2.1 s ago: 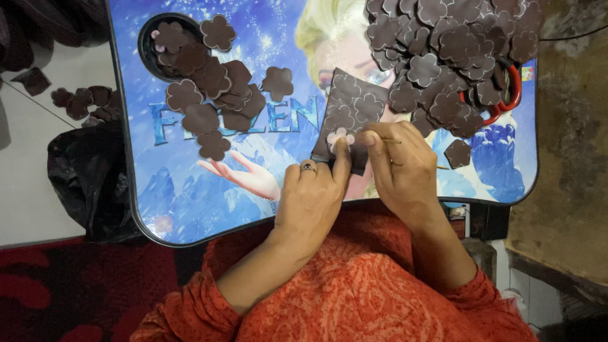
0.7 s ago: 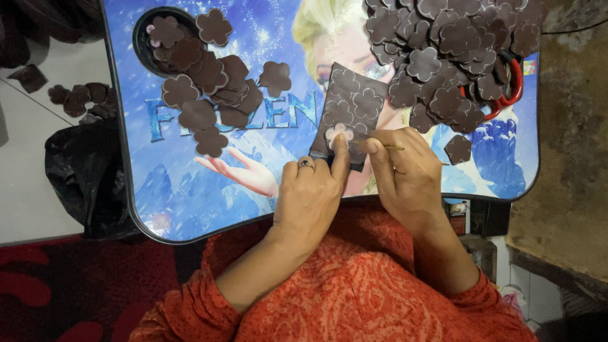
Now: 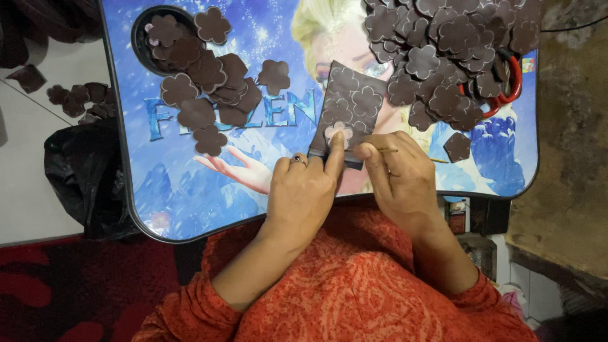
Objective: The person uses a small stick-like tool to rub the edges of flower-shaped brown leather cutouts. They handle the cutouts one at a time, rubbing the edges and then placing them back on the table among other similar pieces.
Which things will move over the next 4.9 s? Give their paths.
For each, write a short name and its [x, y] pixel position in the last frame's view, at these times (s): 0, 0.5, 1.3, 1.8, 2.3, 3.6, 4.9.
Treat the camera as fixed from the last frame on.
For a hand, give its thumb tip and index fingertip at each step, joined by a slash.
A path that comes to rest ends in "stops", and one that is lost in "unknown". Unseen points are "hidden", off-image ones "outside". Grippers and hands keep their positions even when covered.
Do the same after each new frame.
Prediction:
thin yellow stick tool: [382, 150] [381, 152] [374, 154] [376, 152] [378, 153] [370, 150] [405, 138]
left hand: [325, 168]/[338, 135] [327, 150]/[334, 137] [332, 138]/[331, 134] [333, 139]/[332, 135] [333, 140]/[331, 135] [335, 173]/[337, 149] [332, 163]/[335, 134]
right hand: [363, 147]/[364, 146] [362, 146]/[359, 148] [352, 149]/[352, 148] [359, 146]/[357, 148] [359, 147]/[357, 149] [352, 144]/[347, 146] [383, 131]/[376, 140]

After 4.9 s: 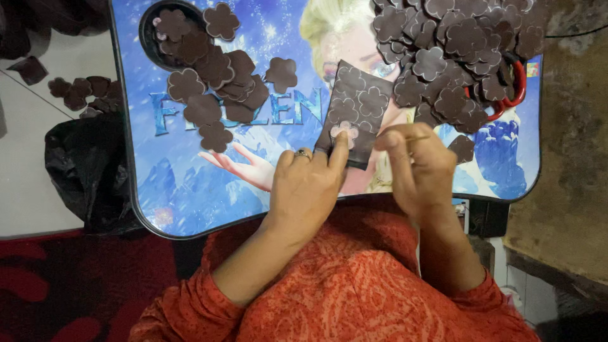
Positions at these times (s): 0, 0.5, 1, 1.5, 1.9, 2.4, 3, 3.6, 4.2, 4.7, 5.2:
thin yellow stick tool: [410, 139] [387, 150] [391, 146] [403, 142] [400, 132] [359, 127] [483, 120] [381, 148] [380, 145] [379, 144] [378, 140]
small pink flower template: [344, 134] [344, 135] [343, 134] [342, 135] [341, 138] hidden hidden [353, 150] stops
brown leather flower cutout: [344, 135] [344, 136] [343, 135] [343, 136] [343, 138] [312, 123] [319, 144] [262, 99] [205, 55] [234, 83] [234, 83]
left hand: [335, 163]/[340, 134] [328, 164]/[341, 133] [327, 165]/[342, 134] [333, 161]/[342, 133] [342, 151]/[333, 129] [307, 127]/[294, 125] [331, 145]/[327, 137] [301, 105]/[292, 86] [237, 92]/[214, 75] outside outside
right hand: [388, 131]/[381, 141] [368, 146]/[365, 151] [372, 141]/[371, 146] [386, 133]/[384, 136] [399, 129]/[387, 129] [343, 145]/[356, 121] [459, 124]/[472, 119] [366, 149]/[367, 138] stops

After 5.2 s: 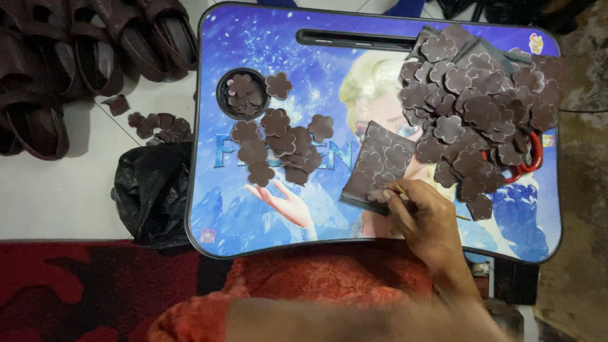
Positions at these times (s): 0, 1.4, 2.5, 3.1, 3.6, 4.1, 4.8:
thin yellow stick tool: [400, 189] [417, 184] [391, 176] [387, 177] [382, 181] [381, 181] [389, 194]
small pink flower template: [377, 196] [390, 180] [371, 186] stops
brown leather flower cutout: hidden [360, 170] [365, 185] [365, 186] [364, 187] [365, 185] [369, 185]
left hand: outside [352, 168]/[351, 156] [364, 202]/[358, 175] [356, 197]/[355, 176] [356, 197]/[353, 179] [363, 197]/[358, 178] [364, 196]/[358, 177]
right hand: [391, 197]/[387, 187] [403, 181]/[400, 174] [382, 182]/[381, 168] [378, 182]/[377, 167] [378, 184]/[377, 171] [375, 183]/[376, 170] [379, 198]/[384, 176]

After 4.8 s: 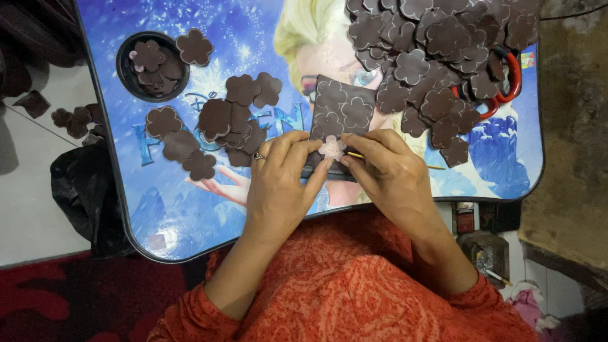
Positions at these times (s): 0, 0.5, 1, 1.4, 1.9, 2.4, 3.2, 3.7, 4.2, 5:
thin yellow stick tool: [355, 155] [354, 155] [353, 155] [354, 153] [429, 146] [370, 164] [362, 164] [362, 157] [355, 150] [362, 146]
left hand: [328, 163]/[318, 143] [327, 164]/[317, 142] [321, 172]/[333, 143] [319, 173]/[334, 144] [324, 179]/[334, 148] [329, 183]/[333, 155] [328, 183]/[335, 154] [329, 184]/[332, 153] [327, 185]/[333, 150] [327, 184]/[331, 148]
right hand: [346, 161]/[346, 136] [345, 163]/[346, 137] [345, 163]/[346, 138] [345, 161]/[347, 138] [418, 135]/[400, 133] [348, 161]/[343, 159] [340, 163]/[342, 159] [341, 156]/[338, 156] [337, 145]/[337, 145] [341, 141]/[343, 142]

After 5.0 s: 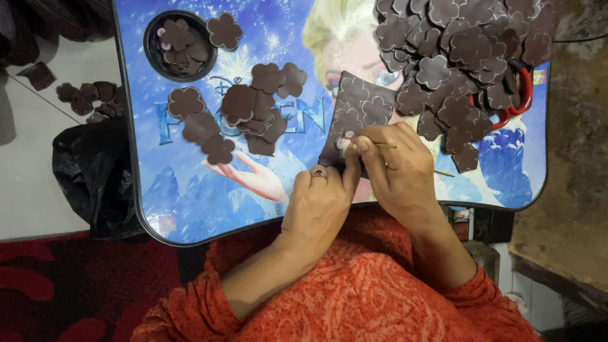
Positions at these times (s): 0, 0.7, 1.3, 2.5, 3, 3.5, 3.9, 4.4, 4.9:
thin yellow stick tool: [379, 144] [388, 140] [394, 141] [399, 151] [410, 147] [401, 146] [404, 155] [398, 161] [395, 162]
right hand: [359, 138]/[360, 139] [367, 132]/[368, 132] [374, 133]/[375, 131] [383, 146]/[384, 147] [389, 138]/[388, 138] [381, 137]/[381, 137] [383, 146]/[385, 148] [378, 156]/[378, 156] [374, 158]/[376, 158]

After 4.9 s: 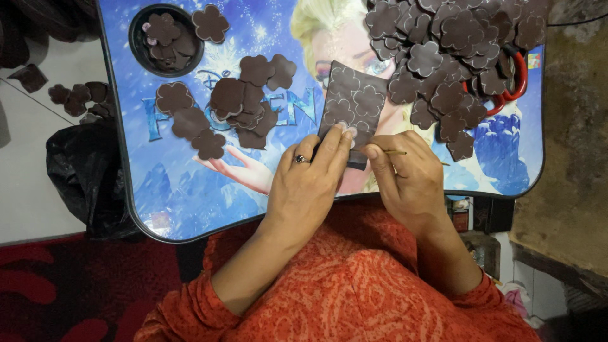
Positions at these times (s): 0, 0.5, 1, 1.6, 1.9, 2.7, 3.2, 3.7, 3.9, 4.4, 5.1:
thin yellow stick tool: [389, 152] [390, 155] [379, 155] [381, 151] [389, 152] [375, 157] [374, 157] [399, 141] [392, 134] [381, 127] [414, 127]
left hand: [335, 169]/[347, 130] [332, 153]/[347, 132] [331, 142]/[346, 132] [331, 142]/[346, 133] [329, 143]/[347, 134] [329, 145]/[346, 134] [329, 145]/[346, 134] [332, 158]/[346, 132] [329, 160]/[345, 132] [327, 160]/[344, 131] [350, 151]/[337, 116]
right hand: [368, 148]/[370, 148] [369, 147]/[370, 148] [356, 150]/[356, 149] [362, 148]/[363, 146] [367, 148]/[369, 148] [353, 152]/[355, 150] [351, 152]/[354, 150] [381, 132]/[376, 134] [372, 125]/[368, 126] [360, 119]/[361, 122] [413, 121]/[395, 120]

